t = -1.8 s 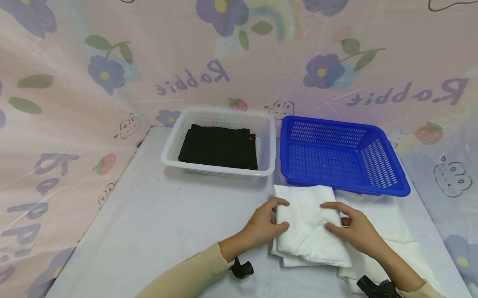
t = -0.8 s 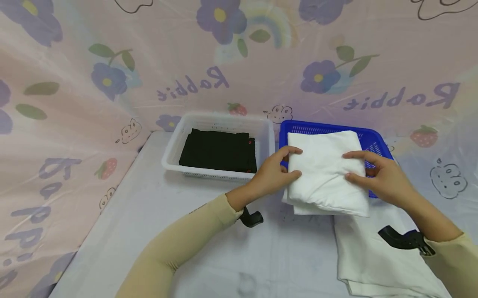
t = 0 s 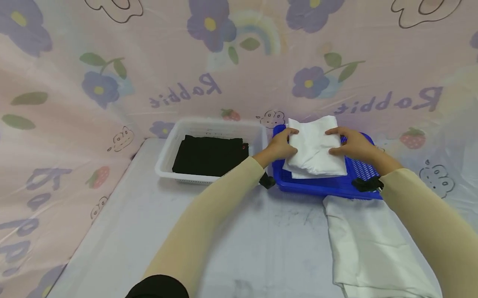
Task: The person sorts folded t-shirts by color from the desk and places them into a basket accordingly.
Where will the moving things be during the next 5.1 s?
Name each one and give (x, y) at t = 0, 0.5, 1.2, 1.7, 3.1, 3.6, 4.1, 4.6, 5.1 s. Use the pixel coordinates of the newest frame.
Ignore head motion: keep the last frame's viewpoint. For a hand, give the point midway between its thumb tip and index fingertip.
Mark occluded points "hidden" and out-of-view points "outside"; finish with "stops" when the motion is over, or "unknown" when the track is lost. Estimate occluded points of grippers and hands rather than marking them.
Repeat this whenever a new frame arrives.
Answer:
small folded white t-shirt: (314, 148) (310, 154) (306, 162) stops
left hand: (300, 141) (298, 150) (300, 152) (319, 169) (343, 229) (343, 231) (349, 232) (357, 240) (359, 239)
right hand: (330, 142) (325, 152) (333, 158) (344, 164) (390, 229) (390, 232) (389, 231) (386, 230) (379, 230)

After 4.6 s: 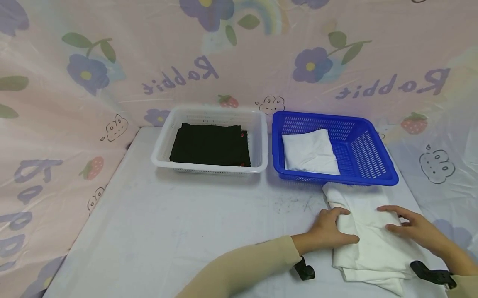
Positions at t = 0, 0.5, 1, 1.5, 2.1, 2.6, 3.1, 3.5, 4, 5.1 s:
large folded off-white t-shirt: (370, 235) (369, 235) (367, 235) (356, 237) (340, 236) (327, 232) (328, 216) (331, 196) (333, 169) (341, 127)
left hand: (358, 228) (359, 227) (354, 230) (348, 233) (329, 232) (318, 230) (314, 214) (312, 195) (312, 164) (325, 115)
right hand: (386, 218) (379, 218) (378, 220) (370, 223) (356, 226) (346, 231) (350, 217) (355, 197) (359, 167) (364, 117)

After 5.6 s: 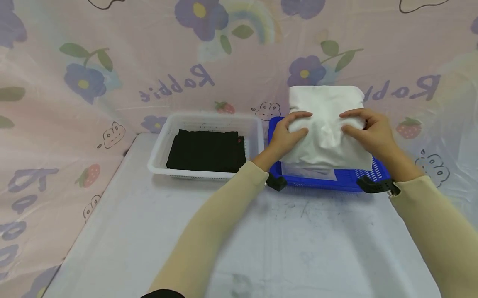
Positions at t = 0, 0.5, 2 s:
large folded off-white t-shirt: (326, 128) (317, 142) (312, 152)
left hand: (313, 121) (306, 134) (295, 149)
right hand: (345, 122) (333, 132) (330, 146)

